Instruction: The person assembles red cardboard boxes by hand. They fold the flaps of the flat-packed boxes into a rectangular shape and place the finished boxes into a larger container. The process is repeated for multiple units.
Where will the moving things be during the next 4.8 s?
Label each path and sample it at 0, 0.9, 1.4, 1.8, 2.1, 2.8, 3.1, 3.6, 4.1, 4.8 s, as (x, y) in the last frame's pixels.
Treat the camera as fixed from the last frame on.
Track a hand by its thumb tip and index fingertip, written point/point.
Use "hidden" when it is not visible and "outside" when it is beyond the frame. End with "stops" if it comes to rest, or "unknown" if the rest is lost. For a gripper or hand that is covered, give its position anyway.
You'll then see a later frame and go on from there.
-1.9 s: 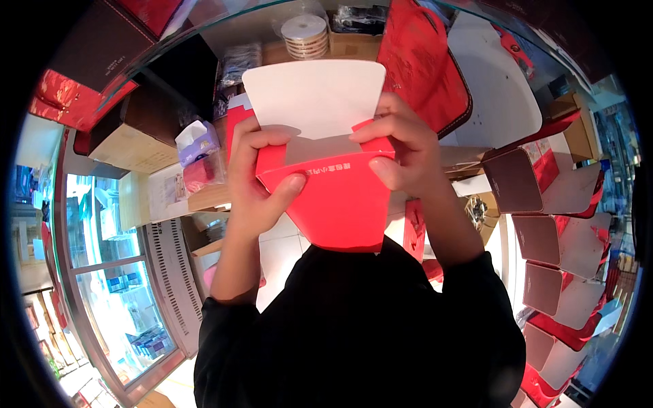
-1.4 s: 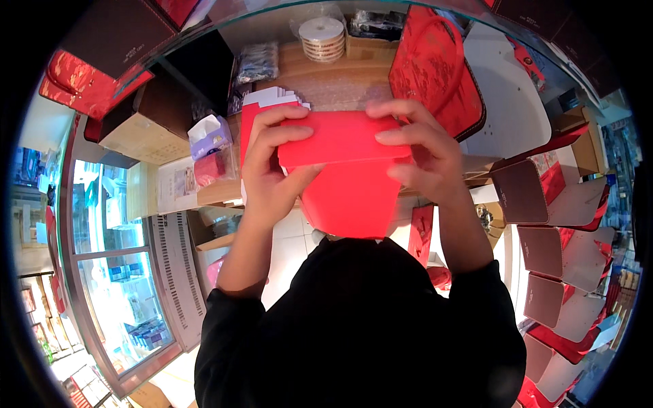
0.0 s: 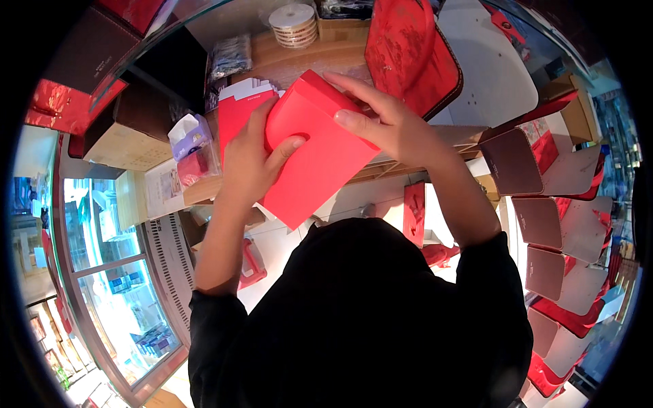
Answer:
red cardboard box: (314, 151) (293, 157) (304, 149) (295, 148) (294, 150) (290, 146) (290, 151) (289, 158) (287, 158) (307, 149)
left hand: (304, 137)/(272, 102) (285, 136)/(266, 109) (281, 138)/(265, 111) (275, 136)/(259, 108) (275, 136)/(260, 109) (276, 131)/(261, 108) (281, 138)/(265, 111) (286, 142)/(267, 114) stops
right hand: (339, 114)/(327, 78) (319, 141)/(323, 92) (357, 68)/(320, 76) (319, 93)/(315, 57) (316, 99)/(308, 64) (313, 101)/(305, 68) (320, 106)/(308, 76) (312, 135)/(313, 80) (318, 139)/(324, 92) (350, 127)/(361, 98)

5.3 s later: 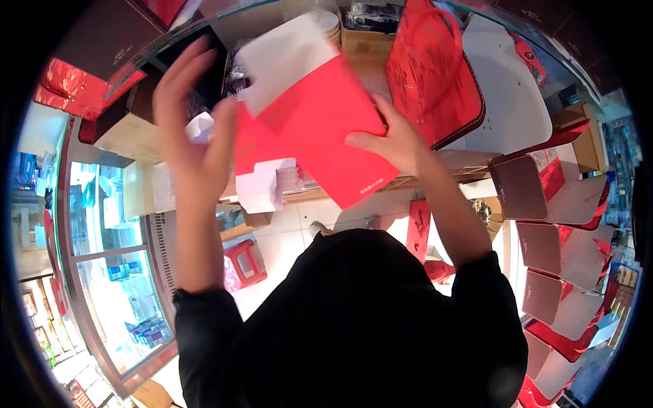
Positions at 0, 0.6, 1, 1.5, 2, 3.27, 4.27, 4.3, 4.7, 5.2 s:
red cardboard box: (321, 120) (318, 164) (331, 172) (336, 177) (338, 183) (342, 182) (332, 163) (332, 160) (330, 173) (328, 163)
left hand: (240, 114)/(209, 67) (292, 163)/(246, 110) (311, 171)/(281, 123) (307, 176)/(286, 131) (294, 163)/(288, 133) (307, 160)/(282, 125) (327, 143)/(303, 91) (320, 137)/(299, 93) (308, 137)/(302, 117) (303, 132)/(300, 116)
right hand: (345, 146)/(354, 93) (341, 178)/(366, 76) (360, 186)/(373, 93) (367, 178)/(360, 119) (371, 168)/(368, 130) (370, 162)/(382, 121) (349, 165)/(334, 101) (351, 157)/(337, 95) (360, 134)/(342, 98) (361, 111)/(349, 76)

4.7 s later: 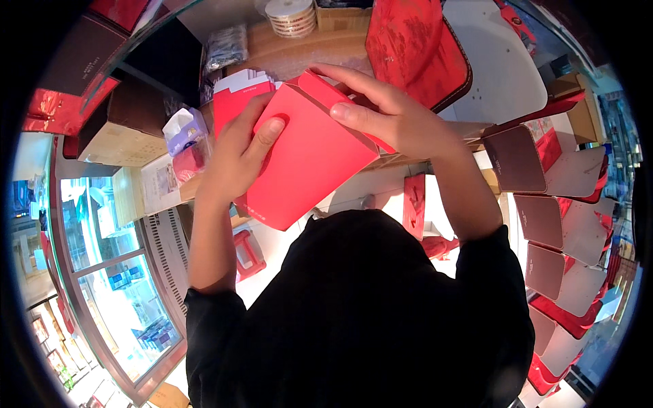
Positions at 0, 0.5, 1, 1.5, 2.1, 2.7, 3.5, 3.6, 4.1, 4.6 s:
red cardboard box: (308, 153) (306, 143) (304, 144) (302, 150) (301, 156) (302, 165) (301, 158) (302, 154) (306, 150) (308, 151)
left hand: (281, 118)/(277, 97) (276, 112)/(275, 96) (279, 114)/(275, 95) (286, 120)/(278, 95) (288, 125)/(279, 101) (292, 136)/(280, 105) (293, 133)/(280, 101) (288, 130)/(274, 98) (292, 136)/(272, 98) (295, 138)/(272, 98)
right hand: (336, 109)/(317, 73) (336, 84)/(323, 50) (330, 106)/(319, 54) (333, 111)/(313, 66) (331, 111)/(312, 73) (327, 117)/(310, 87) (322, 126)/(318, 84) (321, 137)/(313, 85) (329, 148)/(306, 110) (331, 153)/(310, 115)

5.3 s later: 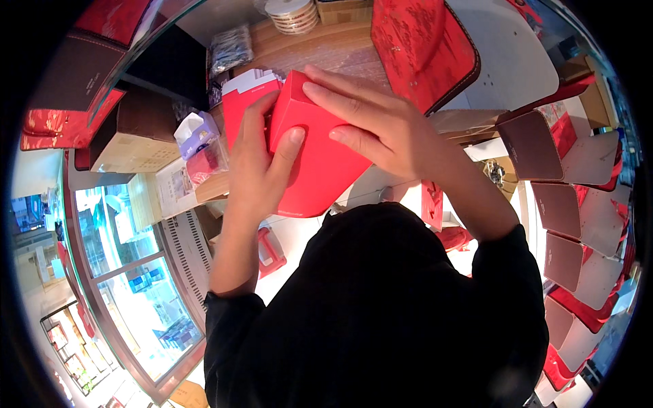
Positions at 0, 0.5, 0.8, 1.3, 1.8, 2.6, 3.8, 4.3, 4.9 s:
red cardboard box: (316, 148) (330, 146) (332, 132) (355, 135) (353, 143) (587, 116) (414, 42) (422, 57) (417, 60)
large red gift box with handle: (452, 55) (452, 55) (452, 55) (452, 55) (452, 55) (452, 55) (440, 59) stops
left hand: (298, 126)/(274, 95) (275, 116)/(263, 76) (295, 116)/(262, 70) (330, 171)/(319, 95) (322, 165)/(311, 101) (471, 83)/(498, 48) (384, 85)/(401, 71) (381, 81)/(401, 70) (450, 144)/(461, 120)
right hand: (340, 134)/(314, 83) (357, 114)/(337, 76) (371, 101)/(360, 73) (386, 165)/(361, 89) (387, 170)/(375, 102) (602, 173)/(605, 138) (417, 49)/(422, 27) (416, 70)/(405, 45) (401, 72)/(393, 49)

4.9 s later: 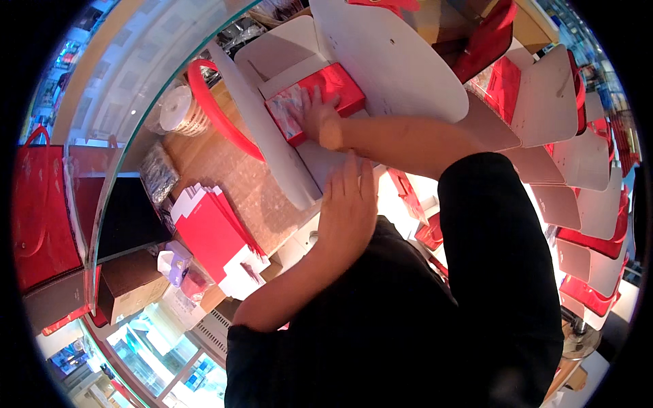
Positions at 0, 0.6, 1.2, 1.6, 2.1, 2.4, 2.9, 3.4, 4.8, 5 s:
red cardboard box: (316, 100) (296, 78) hidden hidden hidden hidden hidden hidden hidden hidden
red cardboard box: (212, 238) (212, 238) (212, 238) (209, 237) (215, 227) (200, 269) (208, 258) (203, 262) (206, 272) (211, 263)
large red gift box with handle: (326, 117) (318, 111) (305, 97) stops
left hand: (374, 202)/(373, 173) (363, 197)/(366, 178) (310, 273)/(316, 265) (223, 278)/(222, 273) (218, 291)/(211, 285) (187, 272)/(163, 268) (221, 266)/(215, 261) (241, 275)/(243, 270) (215, 280)/(187, 254) (209, 279)/(185, 256)
right hand: (307, 123)/(288, 102) (285, 91)/(265, 79) (388, 96)/(381, 89) (235, 234)/(245, 214) (241, 215)/(243, 211) (255, 236)/(253, 228) (236, 241)/(207, 232) (220, 242)/(201, 227) (240, 268)/(219, 226) (251, 252)/(246, 215)

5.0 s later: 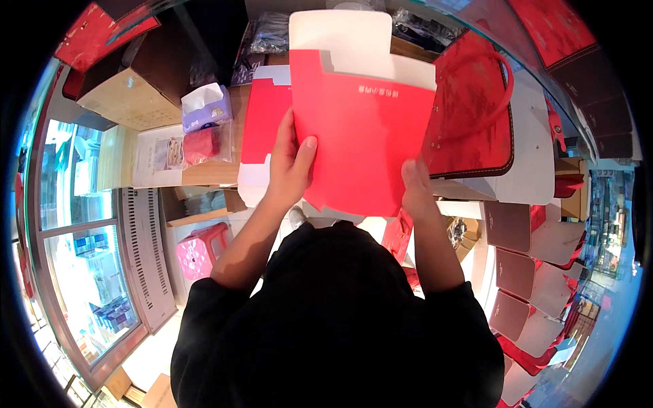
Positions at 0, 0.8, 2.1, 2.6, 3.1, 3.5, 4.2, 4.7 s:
red cardboard box: (359, 133) (373, 147) (407, 165) (404, 166) (401, 154) (409, 163) (393, 174) (380, 167)
left hand: (324, 143)/(297, 102) (339, 168)/(323, 119) (357, 174)/(330, 104) (346, 145)/(335, 108) (348, 154)/(343, 113) (370, 156)/(357, 90) (365, 147)/(350, 94) (355, 132)/(343, 101)
right hand: (388, 162)/(390, 135) (384, 165)/(407, 111) (400, 190)/(415, 125) (411, 168)/(427, 126) (401, 173)/(414, 140) (403, 175)/(417, 137) (427, 142)/(416, 98) (413, 135)/(420, 84)

